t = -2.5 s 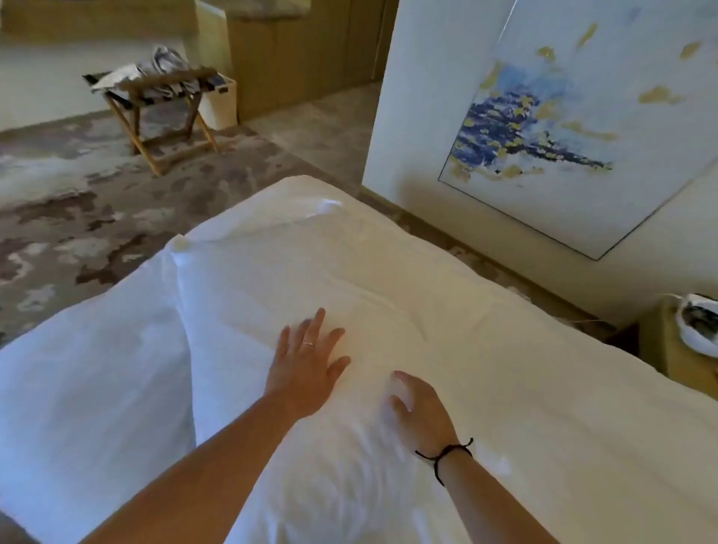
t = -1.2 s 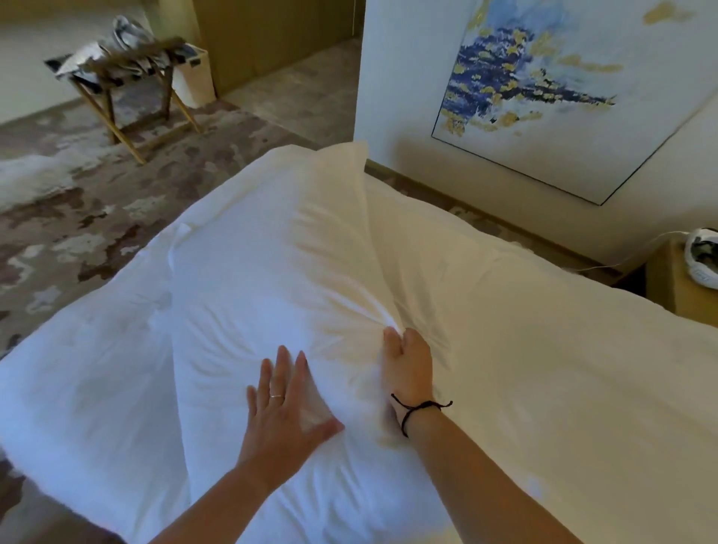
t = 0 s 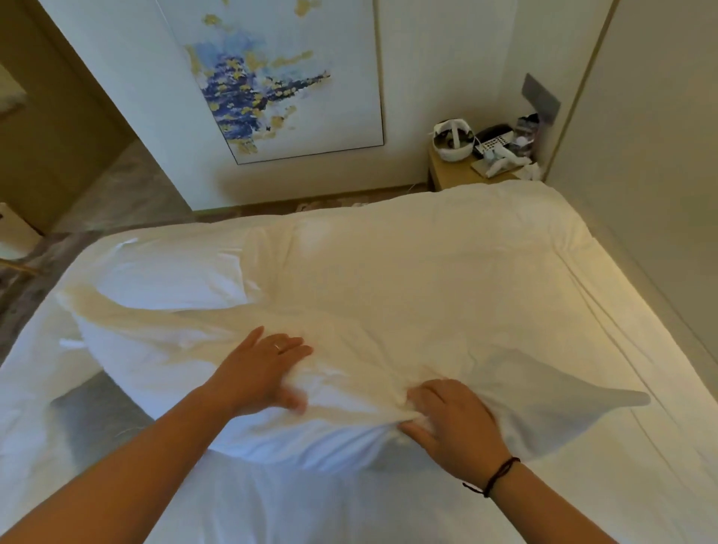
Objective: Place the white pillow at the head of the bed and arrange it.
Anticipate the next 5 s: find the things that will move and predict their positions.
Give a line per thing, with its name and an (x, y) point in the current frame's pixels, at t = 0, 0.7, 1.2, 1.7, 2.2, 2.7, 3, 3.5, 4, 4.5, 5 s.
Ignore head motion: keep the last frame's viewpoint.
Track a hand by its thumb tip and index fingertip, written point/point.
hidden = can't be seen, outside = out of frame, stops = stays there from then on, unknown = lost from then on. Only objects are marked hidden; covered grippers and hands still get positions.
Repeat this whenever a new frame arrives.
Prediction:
large white pillow: (331, 387) (317, 381) (306, 371) (523, 346) outside outside (704, 305) stops
smaller white pillow: (174, 273) (174, 273) (174, 273) (174, 273) (174, 273) (174, 273) (174, 273) (174, 273) (174, 273) (174, 273) (177, 288)
left hand: (304, 406)/(310, 344) (272, 361)/(273, 359) (265, 326)/(270, 320) (454, 214)/(455, 218) outside outside (654, 337)/(635, 324) (320, 370)/(318, 368) (184, 382)/(193, 382) (200, 361)/(185, 354) (207, 367)/(187, 356)
right hand: (402, 422)/(411, 402) (388, 386)/(405, 347) (396, 353)/(414, 367) (602, 308)/(614, 334) outside outside (713, 298)/(710, 285) (387, 323)/(376, 310) (242, 350)/(240, 336) (235, 333)/(228, 319) (238, 299)/(224, 289)

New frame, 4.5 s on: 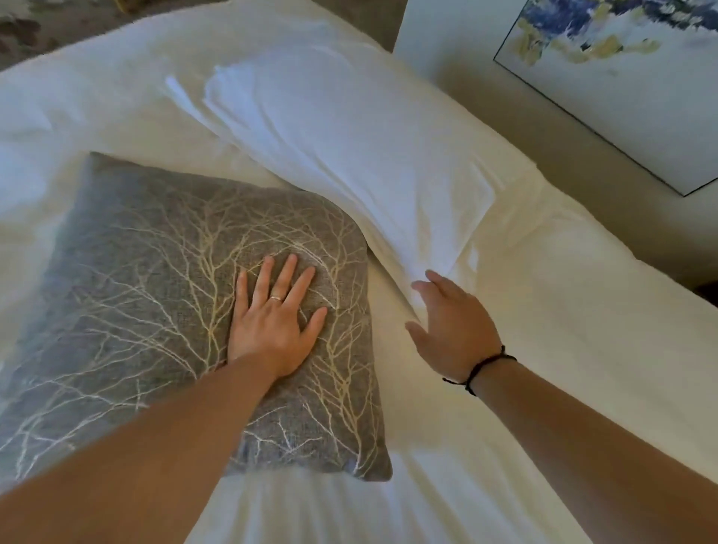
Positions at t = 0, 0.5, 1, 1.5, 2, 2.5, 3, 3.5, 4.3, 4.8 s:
smaller white pillow: (359, 157) (375, 149) (375, 171) (430, 295) outside outside outside outside outside outside
left hand: (322, 304)/(307, 265) (313, 306)/(303, 263) (315, 304)/(305, 263) (363, 429)/(357, 341) outside unknown
right hand: (412, 320)/(417, 283) (425, 245)/(419, 212) (436, 277)/(429, 279) (520, 514)/(505, 493) unknown

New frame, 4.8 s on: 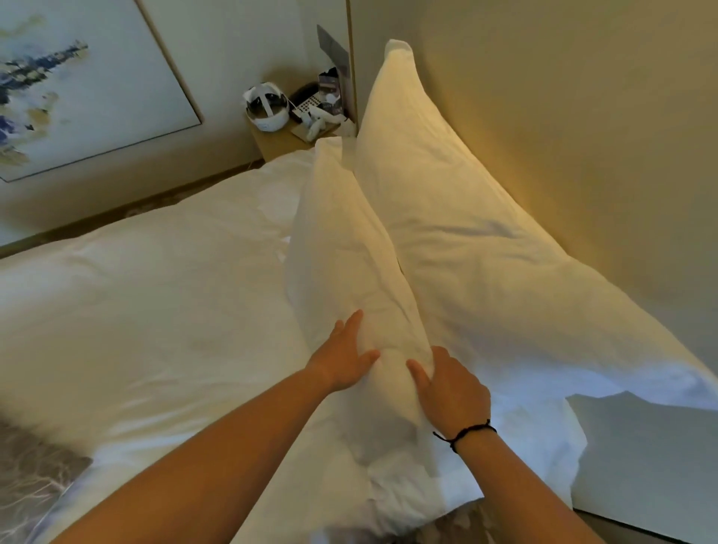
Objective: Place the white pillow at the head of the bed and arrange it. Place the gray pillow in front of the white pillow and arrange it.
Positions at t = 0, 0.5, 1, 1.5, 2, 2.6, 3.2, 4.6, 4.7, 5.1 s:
large white pillow: (482, 258) (482, 258) (482, 258) (482, 258) (482, 258) (482, 258) (482, 258) (447, 250) (446, 252) (417, 280)
smaller white pillow: (359, 308) (373, 285) stops
gray pillow with branch pattern: (31, 477) (31, 477) (31, 477) outside outside outside (274, 320) (294, 284) stops
left hand: (379, 349)/(357, 311) (205, 446)/(203, 428) outside outside outside (65, 462)/outside (292, 379)/(278, 339) (468, 296)/(479, 270) (493, 272)/(503, 250) (552, 252)/(553, 254)
right hand: (414, 359)/(430, 355) (222, 430)/(219, 396) (81, 517)/(67, 505) (13, 499)/(39, 472) outside/(15, 483) outside (332, 347)/(365, 354) (623, 295)/(622, 312) (633, 278)/(643, 319) (592, 290)/(614, 298)

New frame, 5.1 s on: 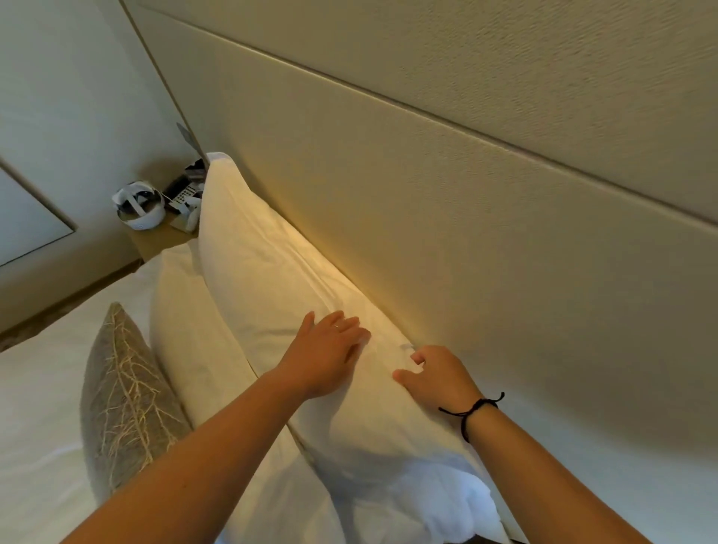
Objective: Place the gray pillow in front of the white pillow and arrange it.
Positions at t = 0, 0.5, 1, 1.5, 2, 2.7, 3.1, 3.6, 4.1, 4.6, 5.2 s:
large white pillow: (320, 348) (323, 338) (316, 331) (306, 325) (282, 301) (268, 287) (268, 287) (288, 310) (286, 309) (298, 324) (298, 327)
left hand: (358, 341)/(368, 337) (341, 284)/(344, 285) (350, 295)/(350, 294) (313, 269)/(309, 260) (258, 218)/(249, 206) (201, 139)/(201, 144) (229, 175)/(232, 171) (257, 236)/(254, 243) (225, 208)/(231, 206) (287, 261)/(290, 261) (276, 239)/(283, 238)
right hand: (394, 372)/(410, 376) (431, 346)/(442, 361) (459, 388)/(454, 385) (322, 307)/(323, 306) (267, 241)/(264, 240) (280, 231)/(264, 225) (284, 237)/(281, 243) (296, 328)/(329, 325) (317, 284)/(328, 298) (328, 336)/(366, 348) (382, 309)/(388, 325)

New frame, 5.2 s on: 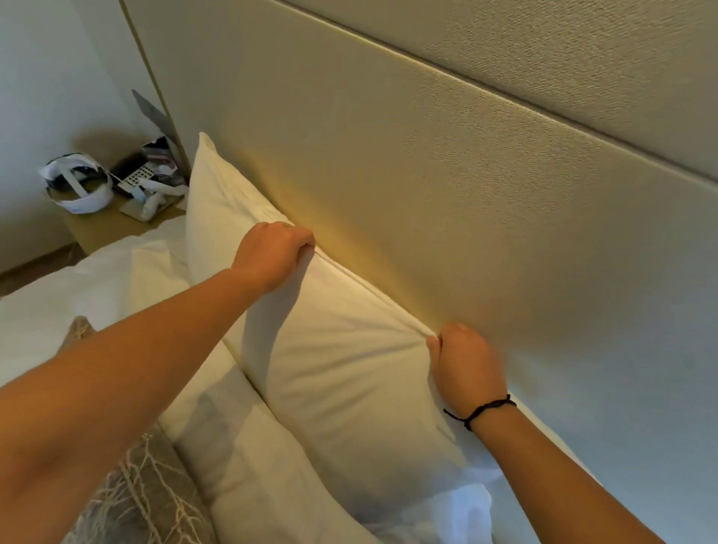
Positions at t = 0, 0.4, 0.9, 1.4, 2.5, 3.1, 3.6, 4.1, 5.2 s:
smaller white pillow: (224, 426) (236, 431) (228, 420) (217, 410) (237, 450) (230, 455) (205, 429) (178, 364) (167, 343)
left hand: (304, 244)/(310, 244) (192, 367)/(214, 356) (180, 353)/(178, 355) (175, 348)/(185, 338) (272, 390)/(274, 385) (272, 434)/(261, 414) (212, 357)/(206, 349) (161, 302)/(167, 287) (132, 234)/(130, 233)
right hand: (435, 333)/(446, 352) (256, 479)/(281, 461) (256, 464)/(269, 467) (240, 446)/(263, 440) (364, 540)/outside outside (222, 433)/(235, 400) (165, 379)/(184, 338) (169, 356)/(185, 326)

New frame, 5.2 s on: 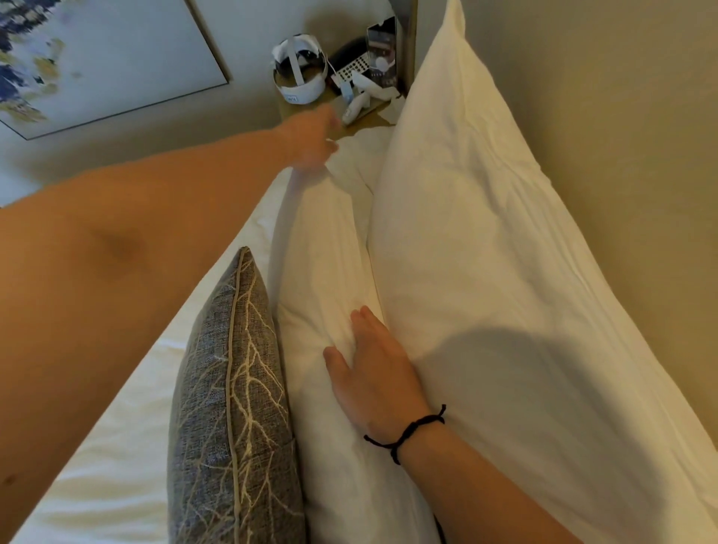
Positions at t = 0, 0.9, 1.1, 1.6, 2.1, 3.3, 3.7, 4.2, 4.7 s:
smaller white pillow: (331, 337) (342, 387) (335, 431) (367, 439) stops
gray pillow with branch pattern: (233, 415) (233, 415) (233, 415) (235, 500) (166, 464) (268, 417) (308, 400) (280, 412) (329, 386)
left hand: (330, 145)/(328, 143) (365, 275)/(356, 227) (349, 364)/(349, 304) (161, 508)/(170, 467) (103, 523)/(149, 496) (206, 426)/(214, 405) (256, 412)/(267, 395) (225, 366)/(228, 335) (233, 436)/(245, 415)
right hand: (328, 338)/(356, 297) (335, 437)/(380, 381) (332, 478)/(382, 410) outside/(164, 522) outside (300, 451)/(337, 510) (342, 455)/(389, 518) outside/(197, 472) (222, 412)/(222, 345)

